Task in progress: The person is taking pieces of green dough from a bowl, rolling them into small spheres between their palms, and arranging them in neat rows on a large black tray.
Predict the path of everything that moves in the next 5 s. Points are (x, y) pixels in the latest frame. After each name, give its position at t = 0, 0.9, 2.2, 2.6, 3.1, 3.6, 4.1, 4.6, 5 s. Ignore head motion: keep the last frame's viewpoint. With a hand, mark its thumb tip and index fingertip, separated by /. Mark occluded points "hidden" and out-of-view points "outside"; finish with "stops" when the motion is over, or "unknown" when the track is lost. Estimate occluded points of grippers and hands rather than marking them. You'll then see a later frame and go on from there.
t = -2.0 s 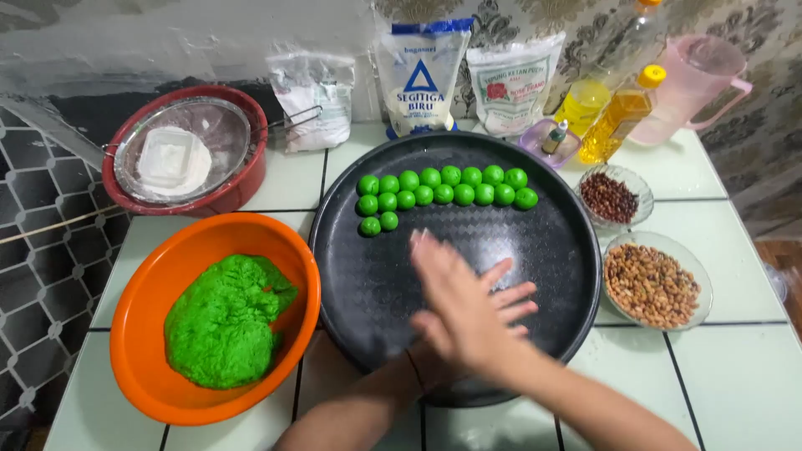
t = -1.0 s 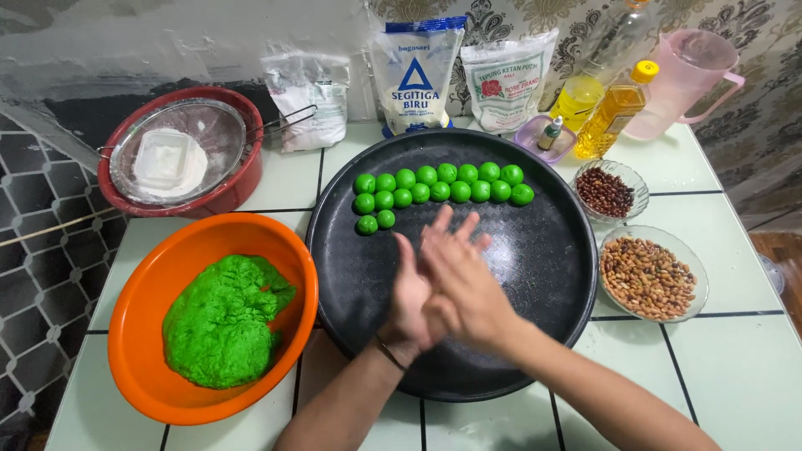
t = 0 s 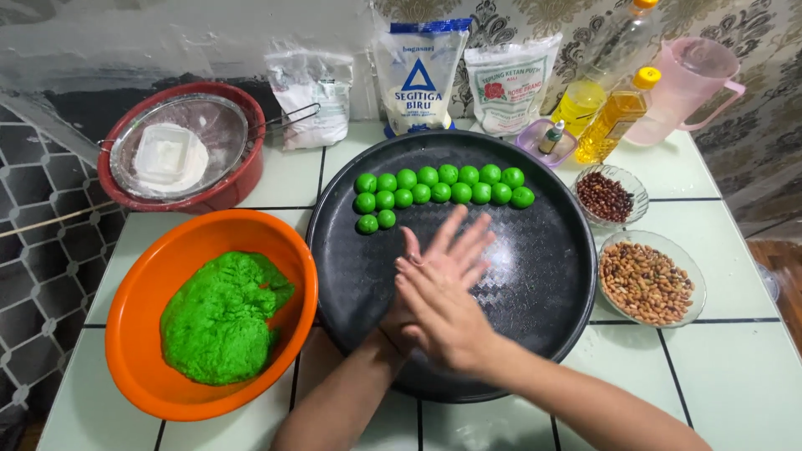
small piece of green dough: hidden hidden (463, 265) (465, 262) (467, 262) (458, 254) (466, 258) (446, 251) (443, 268)
left hand: (403, 230)/(463, 206) (425, 240)/(490, 241) (463, 263)/(456, 262) (468, 274)/(464, 260) (461, 265)/(459, 255) (463, 268)/(458, 236) (458, 258)/(459, 250) (432, 243)/(460, 243) (457, 261)/(468, 246)
right hand: (403, 333)/(400, 282) (440, 300)/(438, 240) (464, 277)/(463, 250) (469, 270)/(472, 255) (474, 252)/(467, 242) (464, 259)/(457, 254) (472, 250)/(466, 241) (451, 286)/(443, 256) (461, 263)/(458, 236)

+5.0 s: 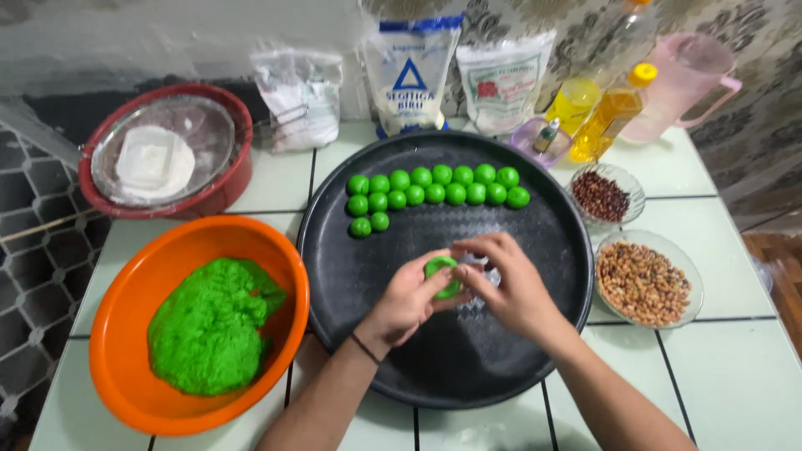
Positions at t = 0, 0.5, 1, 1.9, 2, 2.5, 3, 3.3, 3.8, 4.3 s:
small piece of green dough: (441, 274) (443, 271) (449, 266) (450, 267) (456, 264) (451, 261) (447, 271) (449, 276) (461, 261) (448, 238)
left hand: (455, 267)/(466, 250) (452, 252)/(471, 248) (449, 245)/(468, 240) (463, 276)/(464, 260) (462, 280)/(462, 260) (440, 257)/(458, 244) (450, 276)/(438, 235) (451, 279)/(457, 275) (442, 278)/(450, 271) (449, 248)/(454, 231)
right hand: (459, 269)/(456, 241) (456, 262)/(450, 239) (462, 257)/(458, 228) (465, 271)/(462, 259) (469, 260)/(464, 248) (459, 257)/(456, 234) (462, 269)/(455, 245) (456, 287)/(451, 267) (486, 252)/(480, 239) (475, 256)/(466, 237)

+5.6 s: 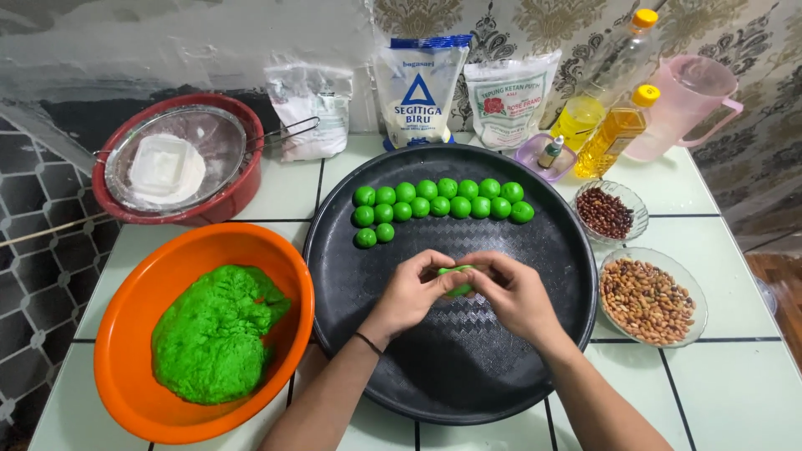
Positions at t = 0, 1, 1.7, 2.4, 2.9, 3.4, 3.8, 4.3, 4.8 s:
small piece of green dough: (455, 279) (451, 278) (458, 283) (457, 291) (457, 268) (460, 266) (456, 257) (456, 265) (452, 284)
left hand: (464, 275)/(456, 267) (461, 289)/(457, 261) (455, 290)/(448, 286) (452, 285)/(445, 284) (451, 260)/(449, 258) (457, 266)/(455, 260) (457, 263)/(453, 249) (456, 269)/(446, 259) (439, 301)/(443, 286)
right hand: (464, 276)/(457, 261) (470, 272)/(457, 268) (462, 297)/(462, 290) (470, 289)/(462, 279) (463, 276)/(461, 257) (459, 280)/(457, 251) (471, 257)/(459, 245) (467, 276)/(454, 258) (475, 283)/(463, 272)

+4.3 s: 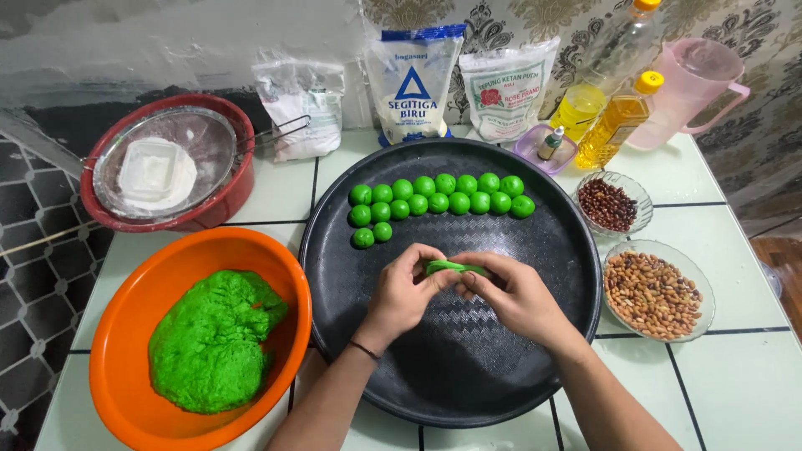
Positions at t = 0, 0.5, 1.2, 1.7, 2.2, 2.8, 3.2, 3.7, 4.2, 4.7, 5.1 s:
small piece of green dough: (455, 267) (451, 286) (430, 266) (442, 289) (433, 283) (454, 288) (448, 260) (452, 280) (457, 297) (448, 286) (428, 263)
left hand: (454, 271)/(444, 260) (438, 303)/(442, 288) (412, 267)/(440, 263) (449, 295)/(447, 289) (436, 296)/(434, 277) (442, 300)/(444, 311) (443, 297)/(447, 275) (454, 288)/(453, 294) (451, 304)/(449, 315) (423, 304)/(431, 304) (434, 279)/(437, 268)
right hand: (466, 278)/(452, 259) (474, 285)/(462, 274) (438, 272)/(431, 253) (435, 296)/(436, 278) (461, 276)/(446, 265) (474, 281)/(459, 270) (473, 255)/(459, 234) (474, 288)/(468, 243) (477, 291)/(464, 280) (482, 272)/(460, 244) (440, 293)/(451, 224)

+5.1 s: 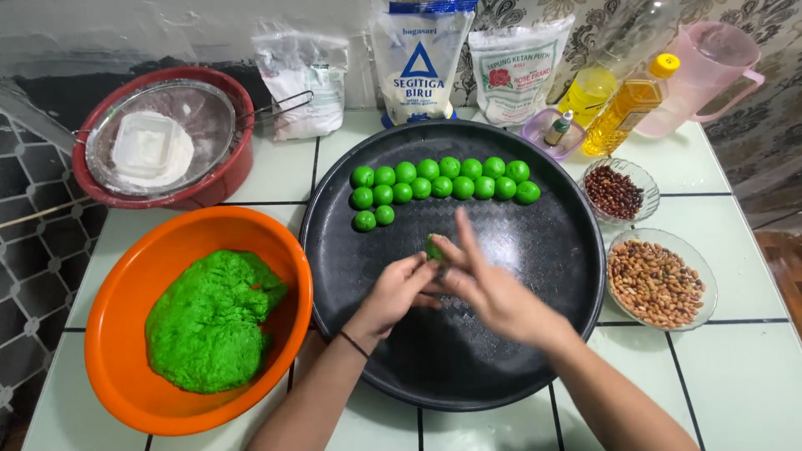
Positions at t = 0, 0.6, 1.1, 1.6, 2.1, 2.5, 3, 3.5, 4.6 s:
small piece of green dough: (434, 248) (443, 271) (454, 272) (450, 239) (450, 254) (458, 262) (457, 263) (458, 269) (210, 266)
left hand: (439, 265)/(442, 254) (439, 271)/(447, 274) (439, 280)/(446, 281) (428, 251)/(440, 241) (450, 263)/(453, 245) (449, 263)/(453, 261) (453, 275)/(456, 265) (453, 275)/(455, 263) (206, 275)/(200, 252)
right hand: (448, 278)/(461, 208) (436, 288)/(434, 265) (480, 269)/(464, 231) (480, 239)/(485, 194) (476, 255)/(476, 213) (468, 255)/(457, 241) (467, 269)/(461, 250) (474, 266)/(464, 249) (270, 284)/(263, 293)

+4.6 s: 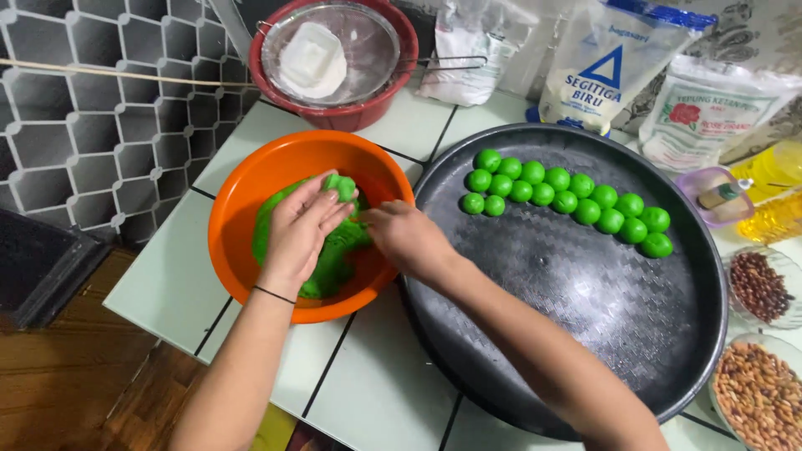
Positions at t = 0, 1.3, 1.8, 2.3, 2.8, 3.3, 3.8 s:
small piece of green dough: (340, 188) (345, 179) (368, 189) (401, 202) (554, 247) (608, 264) (602, 268)
left hand: (335, 195)/(335, 172) (346, 192)/(346, 163) (371, 220)/(371, 179) (395, 206)/(398, 185) (553, 252)/(552, 227) (622, 281)/(621, 251) (601, 270)/(600, 261)
right hand: (376, 226)/(366, 231) (357, 213)/(354, 197) (378, 206)/(375, 196) (445, 214)/(437, 196) (557, 263)/(582, 242) (620, 283)/(635, 263) (602, 282)/(617, 259)

